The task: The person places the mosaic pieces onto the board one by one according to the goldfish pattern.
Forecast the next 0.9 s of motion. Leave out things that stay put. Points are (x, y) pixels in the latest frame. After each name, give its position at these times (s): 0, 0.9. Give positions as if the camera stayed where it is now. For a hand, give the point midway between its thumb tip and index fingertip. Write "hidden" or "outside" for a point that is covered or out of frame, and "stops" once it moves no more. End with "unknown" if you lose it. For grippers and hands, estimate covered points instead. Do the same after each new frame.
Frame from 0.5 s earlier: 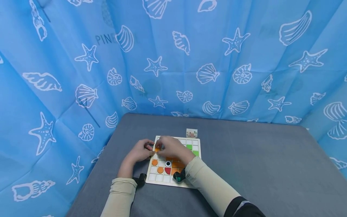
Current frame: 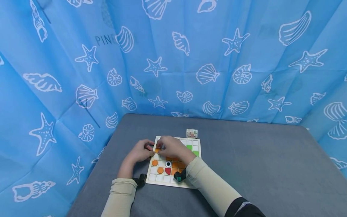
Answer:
right hand: (161, 151) (199, 150)

